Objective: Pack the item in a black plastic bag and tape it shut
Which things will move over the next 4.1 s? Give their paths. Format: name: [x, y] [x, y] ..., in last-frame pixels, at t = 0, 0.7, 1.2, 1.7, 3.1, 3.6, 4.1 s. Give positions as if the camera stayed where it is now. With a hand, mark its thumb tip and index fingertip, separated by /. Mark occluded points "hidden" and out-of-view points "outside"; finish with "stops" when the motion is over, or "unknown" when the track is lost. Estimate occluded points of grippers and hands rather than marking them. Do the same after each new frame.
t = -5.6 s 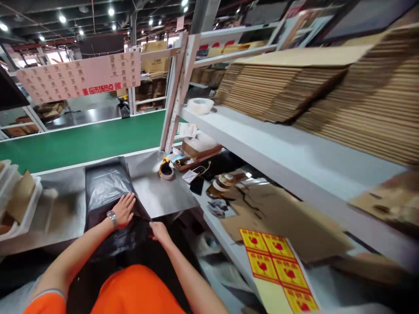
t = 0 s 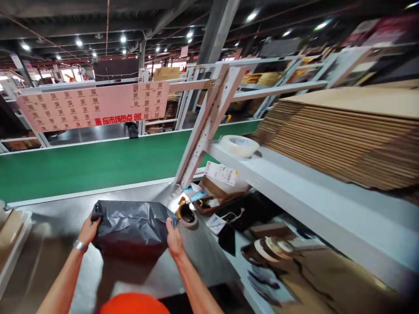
black plastic bag parcel: [133, 227] [126, 226] [138, 227] [144, 234] [125, 240] [121, 238] [136, 240]
yellow tape dispenser with tape roll: [187, 214] [187, 214] [188, 210] [182, 205] [106, 208] [120, 211] [117, 211]
left hand: [101, 215]/[101, 211] [111, 223]/[111, 209] [117, 239]/[113, 219] [94, 222]/[92, 210] [92, 213]/[93, 219] [86, 221]/[86, 215] [209, 307]/[216, 285]
right hand: [170, 218]/[162, 219] [134, 234]/[149, 216] [182, 206]/[183, 202] [178, 206]/[179, 202] [93, 212]/[97, 202] [109, 213]/[111, 204] [111, 213]/[109, 204]

